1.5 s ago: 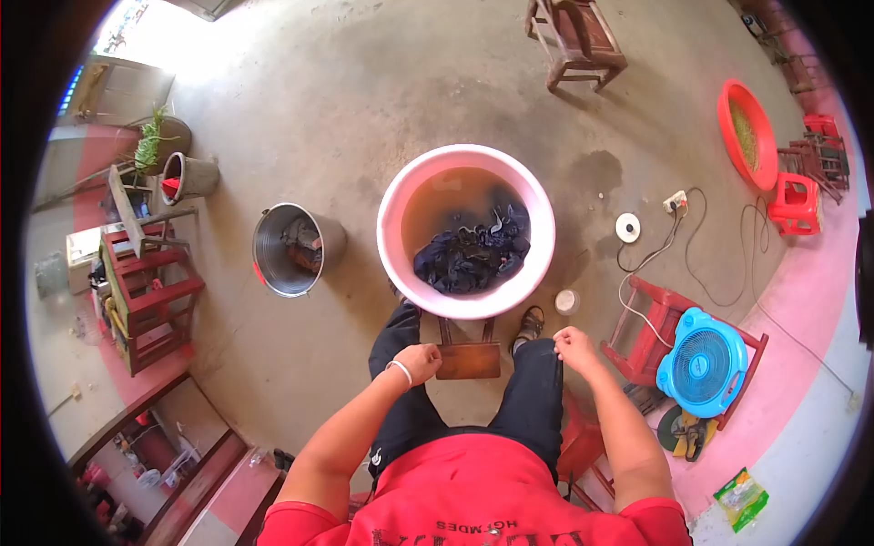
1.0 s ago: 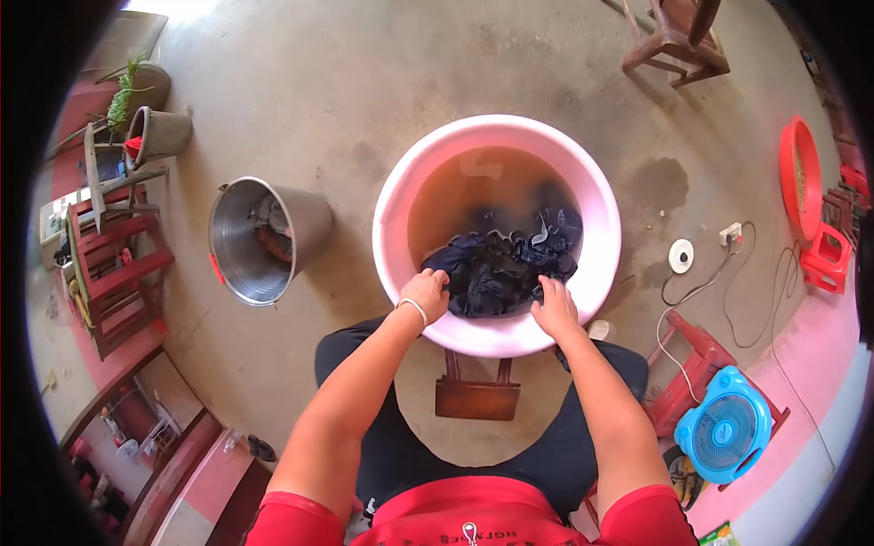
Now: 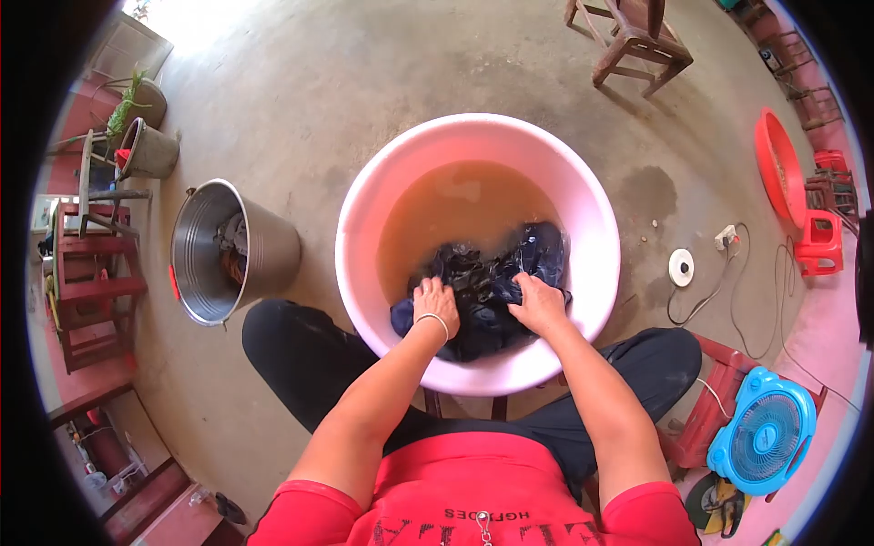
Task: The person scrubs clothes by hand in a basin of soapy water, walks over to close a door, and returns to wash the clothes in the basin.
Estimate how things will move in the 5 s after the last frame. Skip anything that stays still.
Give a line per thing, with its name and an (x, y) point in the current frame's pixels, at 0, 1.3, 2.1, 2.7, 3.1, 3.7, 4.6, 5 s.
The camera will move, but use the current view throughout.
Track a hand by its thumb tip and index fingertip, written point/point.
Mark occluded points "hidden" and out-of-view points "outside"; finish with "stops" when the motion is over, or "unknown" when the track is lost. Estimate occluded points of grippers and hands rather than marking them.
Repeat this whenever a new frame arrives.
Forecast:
dark navy garment: (494, 293) (487, 338) (472, 386) (474, 423) (516, 507) (476, 384) (530, 301) (483, 301)
left hand: (454, 302)/(442, 295) (476, 323)/(468, 310) (417, 352)/(406, 343) (453, 453)/(490, 392) outside (550, 482)/(509, 431) (337, 330)/(355, 287) (436, 346)/(434, 339)
right hand: (512, 305)/(518, 282) (499, 374)/(492, 361) (517, 398)/(514, 393) (531, 380)/(520, 372) unknown

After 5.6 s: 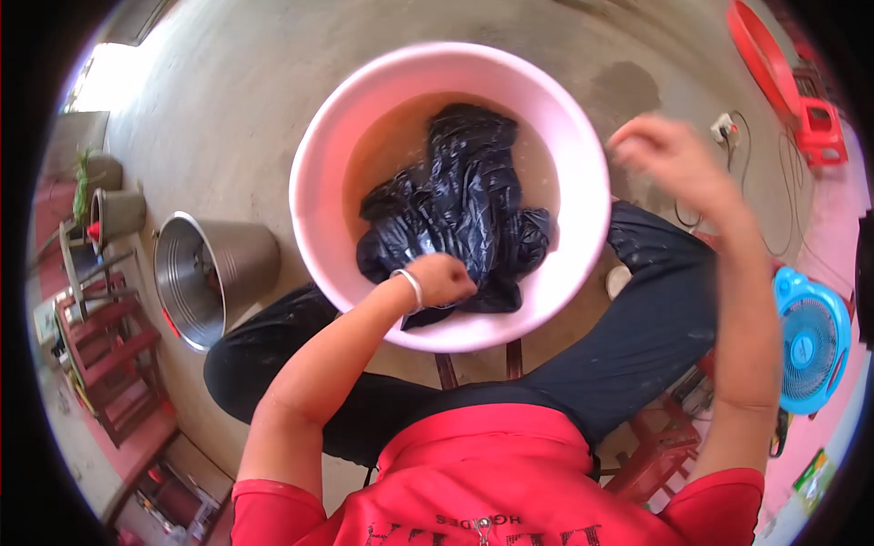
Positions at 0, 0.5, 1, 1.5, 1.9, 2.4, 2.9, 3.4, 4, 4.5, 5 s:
dark navy garment: (464, 212) (465, 214) (460, 219) (462, 223) (461, 222) (428, 262) (432, 262) (433, 285) (430, 283) (423, 293) (434, 269)
left hand: (470, 288)/(460, 281) (398, 239)/(390, 222) (406, 258)/(396, 240) (389, 216)/(387, 219) (401, 233)/(393, 232) (401, 319)/(421, 316) (430, 335)/(440, 346) (471, 371)/(461, 374) (408, 340)/(414, 340) (367, 319)/(344, 333) (403, 239)/(418, 236)
right hand: (624, 147)/(618, 143) (640, 298)/(638, 292) (611, 248)/(606, 242) (735, 239)/(729, 231) (699, 157)/(691, 145) (467, 234)/(469, 230) (439, 221)/(440, 210) (435, 227)/(452, 222) (429, 304)/(417, 278) (496, 246)/(507, 231) (392, 261)/(406, 258)

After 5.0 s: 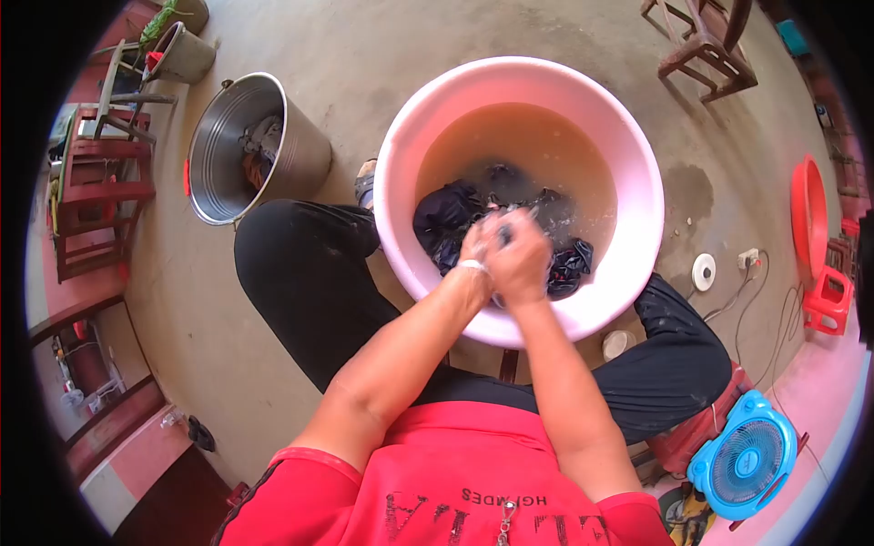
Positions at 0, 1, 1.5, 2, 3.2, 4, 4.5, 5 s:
dark navy garment: (519, 248) (511, 262) (514, 278) (530, 286) (516, 301) (507, 311) (530, 221) (571, 210)
left hand: (496, 211)/(510, 215) (501, 223)/(517, 227) (509, 301)/(507, 305) (516, 306)/(507, 264) (473, 369)/(513, 359) (459, 430)/(503, 428) (324, 175)/(342, 161) (296, 142)/(325, 129)
right hand: (499, 221)/(509, 225) (521, 208)/(521, 228) (522, 312)/(529, 313) (563, 257)/(562, 267) (544, 283)/(535, 272) (543, 235)/(545, 244) (720, 188)/(709, 183) (760, 178)/(766, 203)

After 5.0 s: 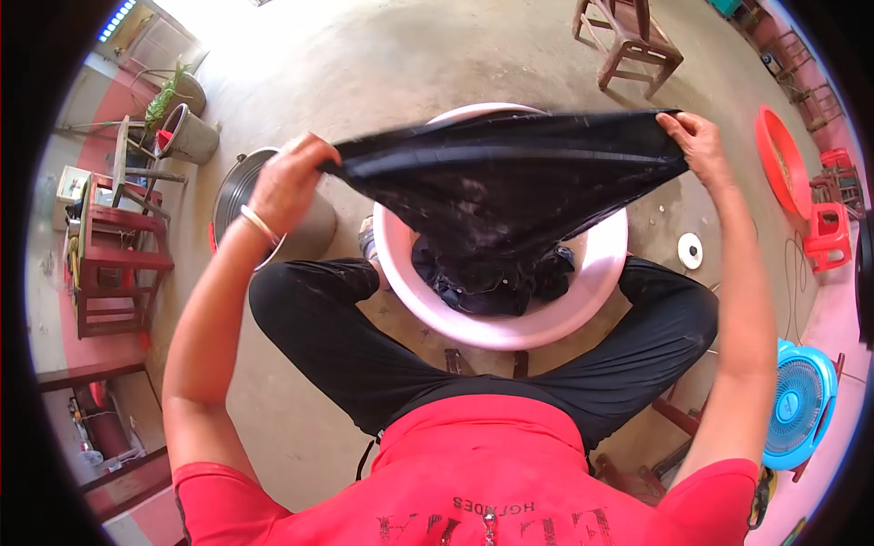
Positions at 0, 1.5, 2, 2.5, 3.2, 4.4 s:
dark navy garment: (498, 184) (494, 232) (459, 256) (479, 266) (489, 252) (456, 260)
left hand: (317, 172)/(335, 162) (440, 193)/(456, 180) (468, 218)/(476, 217) (464, 212)/(470, 221) (462, 226)/(471, 232) (471, 219)/(484, 225)
right hand: (657, 118)/(676, 137) (556, 177)/(538, 159) (472, 208)/(477, 201) (511, 266)/(518, 254) (449, 222)/(461, 229) (475, 221)/(484, 228)

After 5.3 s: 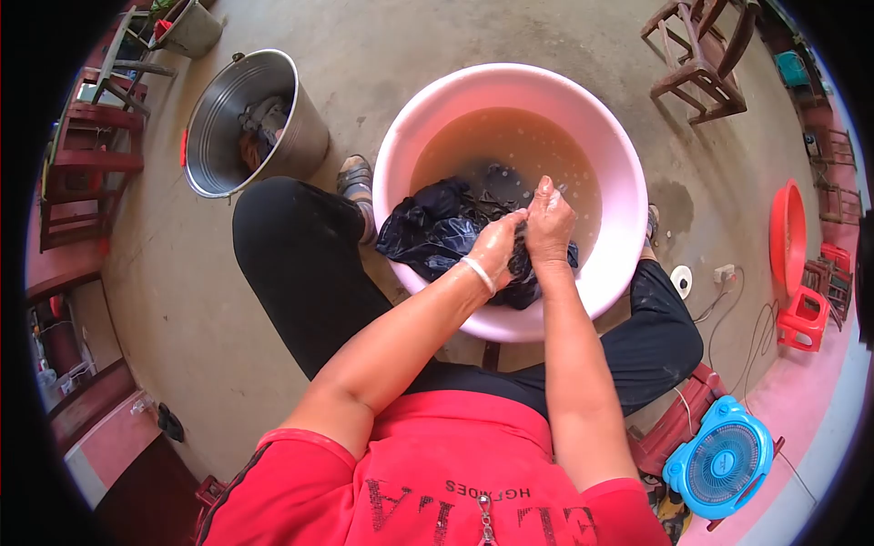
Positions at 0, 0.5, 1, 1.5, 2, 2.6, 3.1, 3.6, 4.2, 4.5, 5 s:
dark navy garment: (478, 246) (503, 256) (480, 252) (499, 260) (503, 253) (523, 259) (521, 249) (522, 259) (548, 257) (517, 250) (510, 257)
left hand: (519, 205)/(537, 214) (503, 197)/(511, 207) (510, 199)/(526, 206) (516, 171)/(525, 201) (505, 197)/(513, 205) (523, 205)/(517, 222) (516, 200)/(523, 209) (489, 202)/(507, 205) (533, 244)/(527, 235) (508, 196)/(516, 210) (512, 201)/(515, 220)
right hand: (533, 182)/(526, 205) (542, 231)/(543, 247) (518, 183)/(519, 201) (532, 222)/(538, 232) (514, 223)/(514, 235) (544, 194)/(548, 214) (563, 207)/(564, 207) (497, 214)/(498, 221) (634, 259)/(641, 246) (492, 259)/(490, 255) (526, 199)/(531, 213)

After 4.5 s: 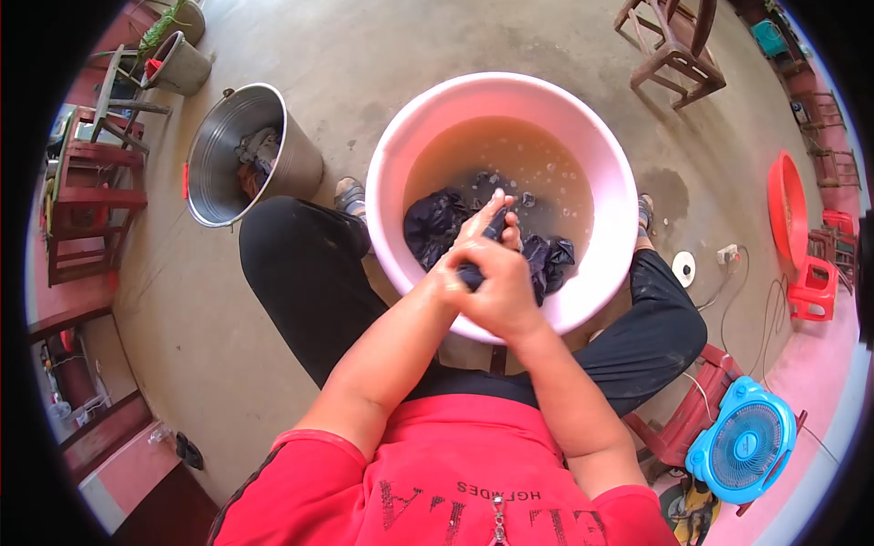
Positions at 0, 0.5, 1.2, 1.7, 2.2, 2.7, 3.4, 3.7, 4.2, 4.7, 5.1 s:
dark navy garment: (503, 248) (498, 257) (508, 250) (501, 254) (514, 256) (504, 252) (510, 190) (503, 200) (504, 200) (520, 223) (530, 230)
left hand: (492, 200)/(502, 212) (495, 203)/(500, 221) (495, 191)/(501, 199) (491, 205)/(499, 215) (498, 251)/(484, 234) (479, 203)/(495, 213) (461, 106)/(459, 120) (480, 145)/(467, 127) (499, 132)/(505, 144) (501, 185)/(504, 198) (528, 216)/(531, 215)
right hand: (473, 257)/(472, 254) (506, 198)/(513, 212) (548, 228)/(545, 214) (494, 200)/(502, 218) (568, 252)/(572, 241) (476, 220)/(489, 231) (594, 138)/(592, 147) (547, 176)/(562, 157) (505, 157)/(503, 161) (517, 161)/(514, 172) (532, 192)/(533, 167)

